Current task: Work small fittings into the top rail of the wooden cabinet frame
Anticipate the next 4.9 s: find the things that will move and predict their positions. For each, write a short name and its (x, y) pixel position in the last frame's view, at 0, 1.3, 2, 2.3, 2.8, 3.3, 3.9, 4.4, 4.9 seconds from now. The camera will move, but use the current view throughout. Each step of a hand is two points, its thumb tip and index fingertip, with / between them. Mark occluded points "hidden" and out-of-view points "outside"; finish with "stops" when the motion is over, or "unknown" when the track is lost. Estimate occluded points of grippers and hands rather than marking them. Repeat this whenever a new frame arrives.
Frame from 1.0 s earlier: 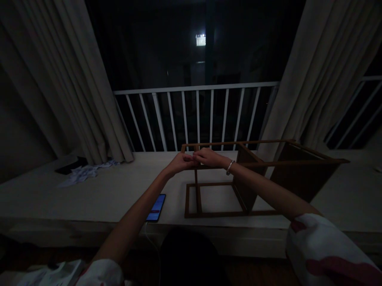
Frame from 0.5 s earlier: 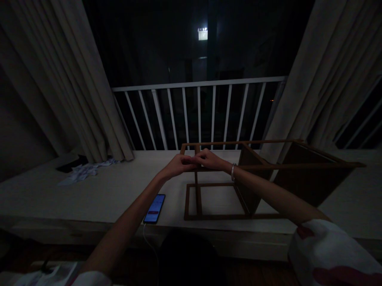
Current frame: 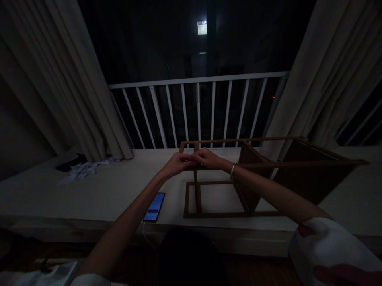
left hand: (196, 164)/(197, 163) (196, 163)/(196, 164) (196, 164)/(196, 164) (196, 164)/(197, 164) (196, 164)/(196, 163) (196, 163)/(197, 164) (198, 168)/(197, 166) (196, 157)/(193, 163) (196, 157)/(197, 153)
right hand: (193, 158)/(198, 165) (193, 158)/(198, 161) (196, 158)/(197, 162) (196, 158)/(198, 162) (196, 158)/(198, 163) (194, 157)/(198, 162) (201, 143)/(206, 154) (197, 144)/(201, 153) (196, 146)/(196, 156)

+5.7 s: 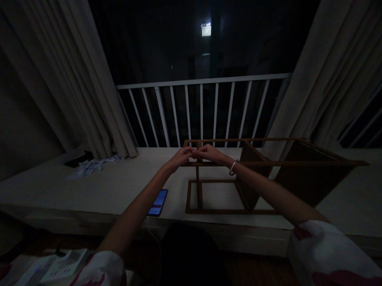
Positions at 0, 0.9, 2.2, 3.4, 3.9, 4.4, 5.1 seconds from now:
small metal hex key: (196, 154) (199, 155) (199, 157) (205, 159) (200, 155) stops
left hand: (195, 154)/(197, 154) (199, 158)/(199, 157) (199, 158)/(198, 160) (199, 161)/(199, 161) (199, 161)/(200, 162) (200, 161)/(199, 162) (197, 161)/(199, 162)
right hand: (196, 152)/(199, 160) (198, 145)/(198, 151) (205, 137)/(199, 151) (204, 139)/(198, 152) (203, 139)/(198, 152) (202, 140)/(198, 152) (200, 144)/(198, 153)

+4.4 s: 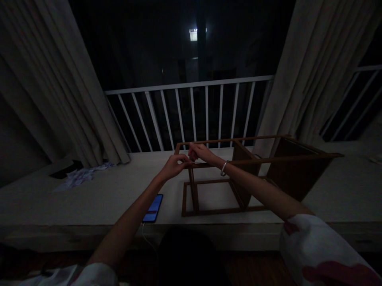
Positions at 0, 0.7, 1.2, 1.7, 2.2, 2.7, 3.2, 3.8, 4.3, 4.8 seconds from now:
small metal hex key: (190, 157) (189, 157) (189, 157) (192, 162) (196, 165) stops
left hand: (191, 163)/(191, 164) (188, 164)/(190, 164) (187, 163)/(191, 165) (185, 165)/(189, 164) (185, 165)/(192, 162) (183, 167)/(190, 164) (185, 167)/(189, 166) (190, 165)/(190, 166) (185, 166)/(190, 165) (184, 166)/(191, 165)
right hand: (193, 143)/(190, 155) (190, 147)/(190, 156) (190, 147)/(190, 156) (190, 148)/(190, 156) (190, 149)/(190, 157) (188, 150)/(189, 159) stops

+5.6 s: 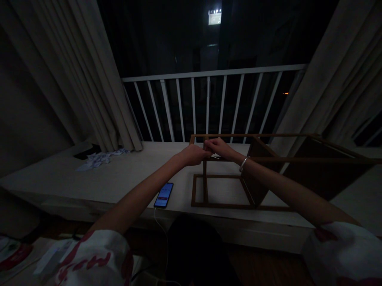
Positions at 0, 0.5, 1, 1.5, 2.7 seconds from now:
left hand: (201, 156)/(210, 157) (208, 160)/(208, 156) (215, 157)/(207, 157) (211, 155)/(210, 156) (211, 156)/(212, 157)

